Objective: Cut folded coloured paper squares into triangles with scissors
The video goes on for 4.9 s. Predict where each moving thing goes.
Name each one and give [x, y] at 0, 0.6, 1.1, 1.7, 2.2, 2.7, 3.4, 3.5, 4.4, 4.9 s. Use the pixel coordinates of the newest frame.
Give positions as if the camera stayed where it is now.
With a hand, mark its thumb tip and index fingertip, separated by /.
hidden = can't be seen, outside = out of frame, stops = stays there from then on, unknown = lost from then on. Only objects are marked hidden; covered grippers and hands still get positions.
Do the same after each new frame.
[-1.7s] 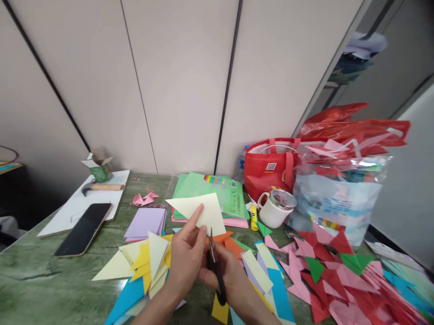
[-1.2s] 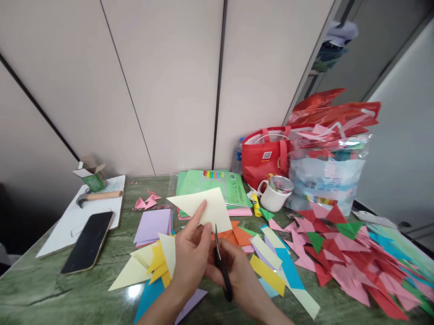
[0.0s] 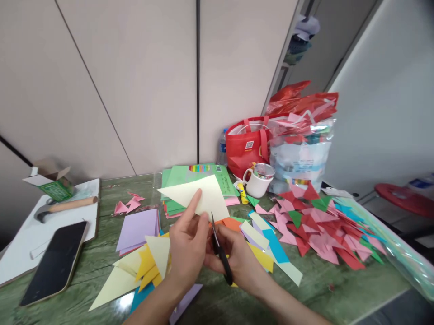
black-handled scissors: [218, 246] [195, 273] [221, 277] [212, 268] [214, 271] [214, 270] [216, 272] [217, 273] [219, 272] [219, 270]
pale yellow folded paper: [201, 196] [178, 216] [201, 226] [192, 224] [196, 227] [198, 228] [202, 230] stops
left hand: [208, 213]/[197, 191] [186, 234]/[178, 209] [211, 245]/[198, 219] [199, 238]/[186, 220] [203, 243]/[193, 223] [204, 244]/[194, 223] [208, 248]/[198, 224] [209, 249]/[198, 225] [209, 242]/[200, 223] [208, 243]/[199, 224]
right hand: [196, 266]/[206, 246] [169, 299]/[186, 275] [205, 311]/[208, 275] [200, 296]/[202, 270] [200, 297]/[203, 274] [199, 292]/[204, 275] [200, 291]/[210, 277] [201, 290]/[208, 277] [205, 293]/[209, 273] [205, 292]/[209, 271]

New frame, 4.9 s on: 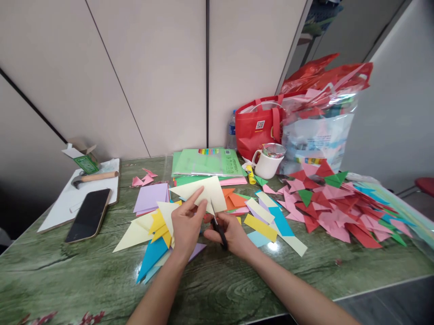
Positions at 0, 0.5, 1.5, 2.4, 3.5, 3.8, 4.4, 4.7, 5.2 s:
black-handled scissors: [217, 225] [217, 224] [220, 224] [220, 224] [225, 225] [225, 225] [225, 221] stops
left hand: [208, 202]/[201, 188] [207, 200]/[200, 187] [212, 204]/[205, 188] [211, 205]/[206, 190] [216, 208]/[213, 192] [216, 209]/[212, 192] [218, 210]/[215, 194] stops
right hand: [202, 237]/[209, 227] [203, 238]/[208, 227] [204, 234]/[214, 228] [204, 231]/[211, 224] [205, 228]/[211, 223] [205, 228]/[216, 229] [206, 227]/[211, 216] [207, 226]/[212, 215] [207, 225]/[214, 219]

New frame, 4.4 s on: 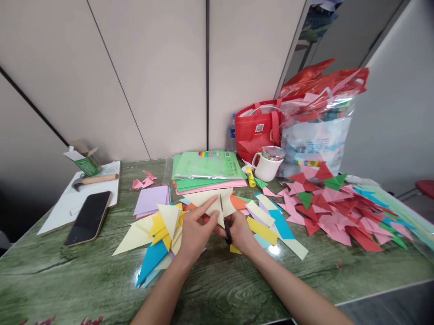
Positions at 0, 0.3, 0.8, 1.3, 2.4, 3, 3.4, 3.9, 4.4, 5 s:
black-handled scissors: [226, 224] [226, 224] [226, 223] [227, 223] [293, 226] [312, 242] [299, 214] [237, 199] [236, 206] [253, 191]
pale yellow folded paper: [209, 200] [209, 200] [209, 200] [209, 201] [163, 211] [159, 214] stops
pale yellow paper strip: [228, 202] [228, 201] [229, 202] [229, 203] [274, 215] stops
orange folded paper: [238, 203] [238, 203] [238, 203] [238, 203] [238, 203] [238, 203] [248, 203] [233, 199] [217, 198] [219, 193]
left hand: [218, 213]/[216, 197] [218, 212]/[215, 197] [218, 213]/[216, 198] [219, 213]/[216, 199] [168, 213]/[158, 195] [221, 215]/[221, 206] [226, 213]/[224, 208] [218, 211]/[219, 214] [211, 218]/[217, 205] [208, 201]/[185, 186]
right hand: [207, 230]/[211, 218] [207, 229]/[212, 218] [208, 227]/[214, 221] [209, 230]/[213, 218] [283, 218]/[283, 224] [302, 248]/[292, 244] [285, 219]/[279, 215] [233, 202]/[230, 193] [236, 209]/[230, 199] [239, 196]/[245, 189]

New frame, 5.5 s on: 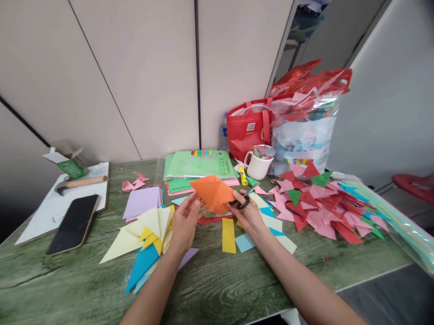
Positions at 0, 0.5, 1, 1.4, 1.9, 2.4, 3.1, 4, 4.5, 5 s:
black-handled scissors: [242, 200] [246, 191] [221, 210] [214, 217] stops
orange folded paper: [212, 191] [207, 181] [192, 169] [209, 180] [214, 184] [214, 185] [214, 186] [214, 185] [213, 188] [215, 189]
orange folded paper: [218, 202] [219, 200] [224, 194] stops
left hand: [198, 200]/[198, 192] [204, 186]/[204, 176] [196, 178]/[192, 166] [207, 185]/[205, 173] [210, 191]/[209, 178] stops
right hand: [235, 193]/[241, 192] [235, 186]/[242, 186] [211, 215]/[212, 206] [202, 224]/[207, 220] [204, 224]/[209, 218] [203, 223]/[210, 217] [202, 224]/[211, 218] [202, 220]/[210, 219] [202, 224]/[210, 218] [202, 224]/[209, 217]

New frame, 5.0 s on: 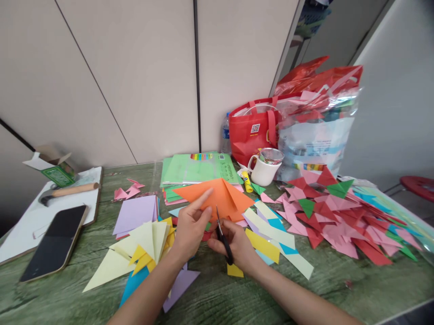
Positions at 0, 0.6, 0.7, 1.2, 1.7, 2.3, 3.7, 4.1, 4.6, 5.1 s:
right hand: [205, 247]/[212, 235] [204, 249]/[214, 237] [204, 249]/[214, 238] [204, 243]/[213, 238] [206, 246]/[216, 234] [205, 243]/[218, 236] [212, 248]/[209, 227] [211, 239]/[212, 229] [210, 236]/[215, 231] [209, 235]/[220, 238]

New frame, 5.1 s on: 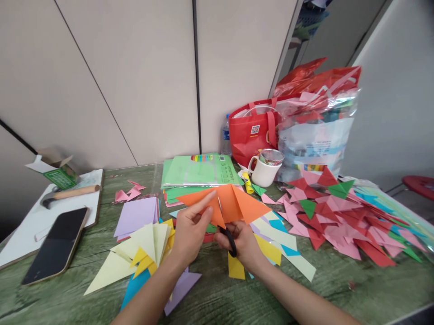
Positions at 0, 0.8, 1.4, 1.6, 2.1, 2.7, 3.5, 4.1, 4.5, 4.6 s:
right hand: [210, 236]/[221, 240] [211, 239]/[218, 224] [215, 235]/[215, 217] [216, 234]/[217, 215] [214, 240]/[214, 219] [213, 240]/[213, 218] [212, 235]/[215, 224] [212, 235]/[220, 233] stops

